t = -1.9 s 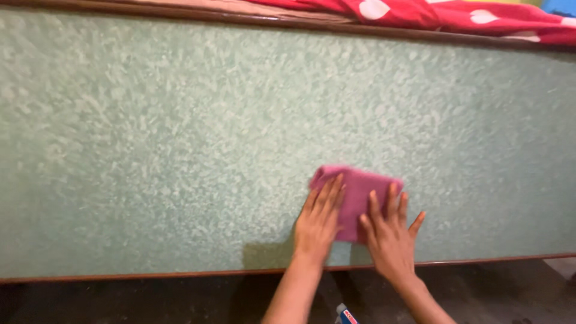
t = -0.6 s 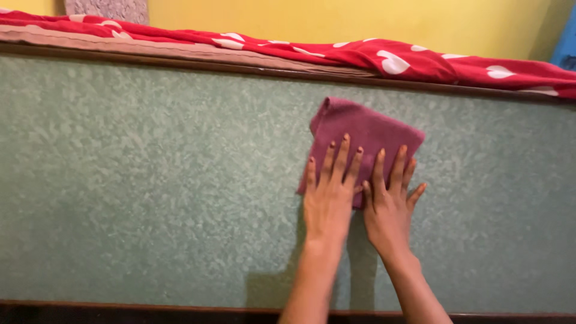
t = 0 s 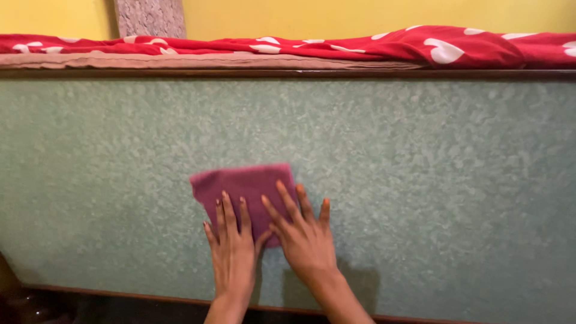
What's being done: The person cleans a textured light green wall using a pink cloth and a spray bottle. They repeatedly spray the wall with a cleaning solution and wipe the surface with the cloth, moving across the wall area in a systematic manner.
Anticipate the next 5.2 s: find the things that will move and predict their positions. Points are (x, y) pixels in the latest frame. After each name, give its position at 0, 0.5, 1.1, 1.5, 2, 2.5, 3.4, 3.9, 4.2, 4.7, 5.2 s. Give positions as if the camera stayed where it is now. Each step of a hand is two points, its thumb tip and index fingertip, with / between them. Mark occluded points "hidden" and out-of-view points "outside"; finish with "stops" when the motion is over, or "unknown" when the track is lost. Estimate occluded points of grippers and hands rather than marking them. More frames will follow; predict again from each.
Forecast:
pink cloth: (248, 205) (354, 237) (262, 236) (280, 285) (382, 272) (274, 279) (371, 269) (278, 207) (344, 180) (366, 156) (272, 163)
left hand: (269, 231)/(240, 197) (375, 274)/(357, 221) (274, 266)/(261, 215) (286, 314)/(282, 270) (393, 312)/(385, 258) (284, 311)/(277, 260) (382, 296)/(374, 251) (298, 239)/(276, 191) (360, 208)/(353, 156) (373, 192)/(370, 155) (294, 192)/(278, 158)
right hand: (272, 228)/(264, 197) (384, 260)/(378, 227) (290, 251)/(272, 214) (305, 306)/(294, 271) (405, 299)/(406, 249) (303, 300)/(293, 259) (395, 294)/(393, 248) (306, 232)/(291, 185) (375, 213)/(369, 175) (383, 186)/(392, 158) (309, 201)/(303, 165)

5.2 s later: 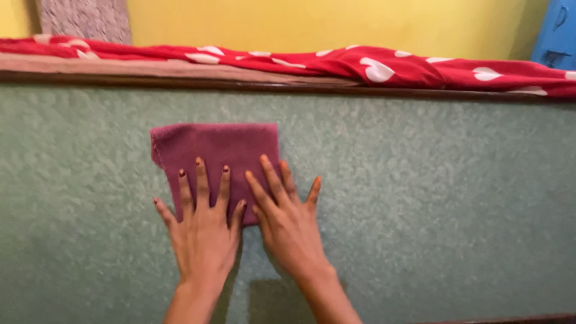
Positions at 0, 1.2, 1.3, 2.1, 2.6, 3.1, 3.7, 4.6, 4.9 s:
pink cloth: (219, 173) (266, 165) (290, 165) (248, 211) (294, 260) (258, 298) (304, 309) (229, 294) (314, 280)
left hand: (242, 202)/(225, 168) (282, 216)/(267, 167) (302, 215)/(292, 165) (257, 257)/(243, 198) (284, 283)/(290, 242) outside/(258, 280) outside/(303, 292) (253, 321)/(220, 267) (325, 306)/(308, 253)
right hand: (257, 211)/(250, 175) (301, 206)/(297, 168) (322, 207)/(321, 168) (290, 238)/(262, 203) (340, 280)/(307, 243) (297, 309)/(268, 279) outside/(316, 291) (269, 309)/(239, 275) (342, 311)/(325, 260)

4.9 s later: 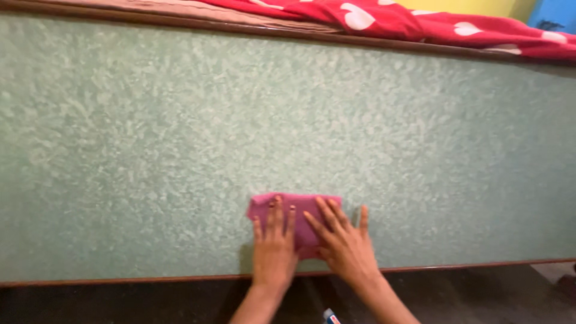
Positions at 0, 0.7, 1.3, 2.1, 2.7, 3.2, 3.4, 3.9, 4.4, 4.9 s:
pink cloth: (295, 226) (216, 137) (323, 137) (189, 139) (290, 174) (177, 203) (206, 242) (291, 195) (194, 243) (313, 243)
left hand: (304, 247)/(291, 203) (232, 156)/(195, 102) (318, 176)/(322, 124) (208, 184)/(194, 125) (296, 193)/(298, 150) (205, 237)/(181, 185) (231, 268)/(211, 222) (293, 226)/(296, 176) (223, 267)/(198, 225) (310, 257)/(323, 226)
right hand: (319, 251)/(306, 209) (247, 164)/(229, 131) (336, 168)/(339, 137) (213, 176)/(204, 139) (309, 204)/(307, 159) (210, 236)/(191, 192) (237, 268)/(223, 233) (302, 228)/(303, 190) (235, 268)/(212, 237) (347, 276)/(333, 245)

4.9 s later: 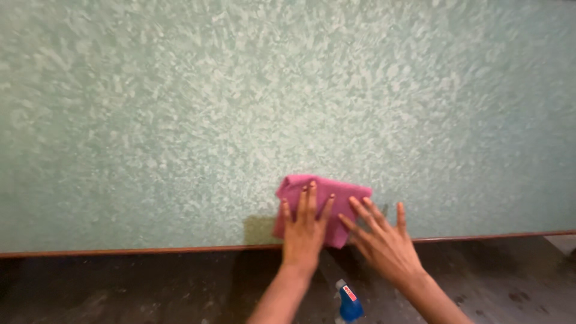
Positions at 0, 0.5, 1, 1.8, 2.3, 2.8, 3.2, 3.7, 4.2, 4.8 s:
pink cloth: (320, 211) (282, 209) (212, 228) (292, 211) (310, 172) (318, 166) (328, 175) (432, 138) (337, 78) (343, 98)
clear spray bottle with blue nozzle: (348, 311) (348, 311) (345, 315) (342, 319) (432, 260) (505, 236) (533, 206) outside outside (539, 157)
left hand: (317, 224)/(330, 193) (271, 228)/(280, 193) (231, 252)/(220, 207) (308, 241)/(304, 194) (334, 209)/(322, 149) (337, 195)/(353, 143) (351, 202)/(365, 149) (435, 175)/(476, 132) (369, 109)/(359, 38) (382, 130)/(377, 63)
right hand: (355, 243)/(341, 212) (311, 235)/(288, 207) (262, 256)/(244, 233) (338, 317)/(336, 286) (428, 206)/(422, 200) (485, 167)/(480, 168) (500, 147)/(493, 146) (564, 144)/(555, 139) (504, 133)/(501, 127) (468, 107)/(461, 109)

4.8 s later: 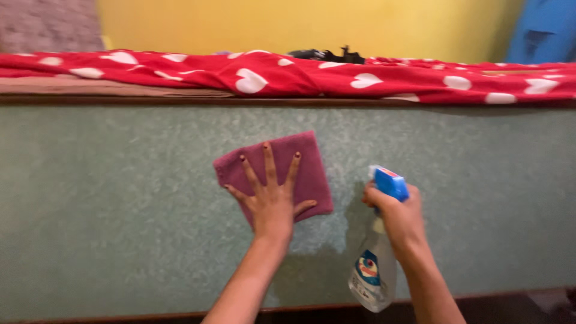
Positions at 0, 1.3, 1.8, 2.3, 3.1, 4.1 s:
pink cloth: (275, 180) (326, 184) (238, 177) (349, 231) (250, 266) (321, 292)
clear spray bottle with blue nozzle: (377, 247) (421, 239) (366, 230) (432, 264) (352, 309) outside
left hand: (315, 206)/(299, 152) (354, 206)/(361, 163) (284, 189)/(265, 147) (377, 246)/(376, 215) (282, 276)/(274, 248) (333, 316)/(350, 288)
right hand: (369, 190)/(367, 192) (405, 188)/(404, 189) (353, 181)/(355, 182) (422, 212)/(423, 213) (338, 265)/(340, 267) (378, 291)/(380, 284)

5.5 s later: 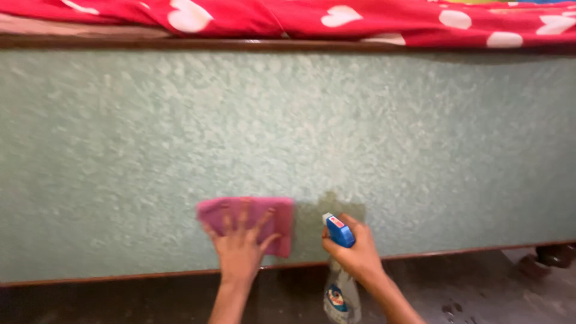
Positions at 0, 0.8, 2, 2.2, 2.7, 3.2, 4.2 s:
pink cloth: (248, 227) (285, 246) (287, 148) (290, 135) (291, 238) (282, 181) (265, 245)
clear spray bottle with blue nozzle: (340, 277) (337, 313) hidden hidden hidden (332, 296) hidden
left hand: (274, 234)/(268, 207) (306, 257)/(309, 231) (298, 163)/(298, 129) (287, 140)/(294, 110) (294, 242)/(292, 225) (289, 184)/(282, 161) (273, 252)/(264, 236)
right hand: (326, 239)/(329, 235) (324, 301)/(328, 278) (303, 141)/(305, 108) (305, 137)/(299, 109) (301, 247)/(297, 226) (299, 191)/(292, 160) (280, 256)/(271, 235)

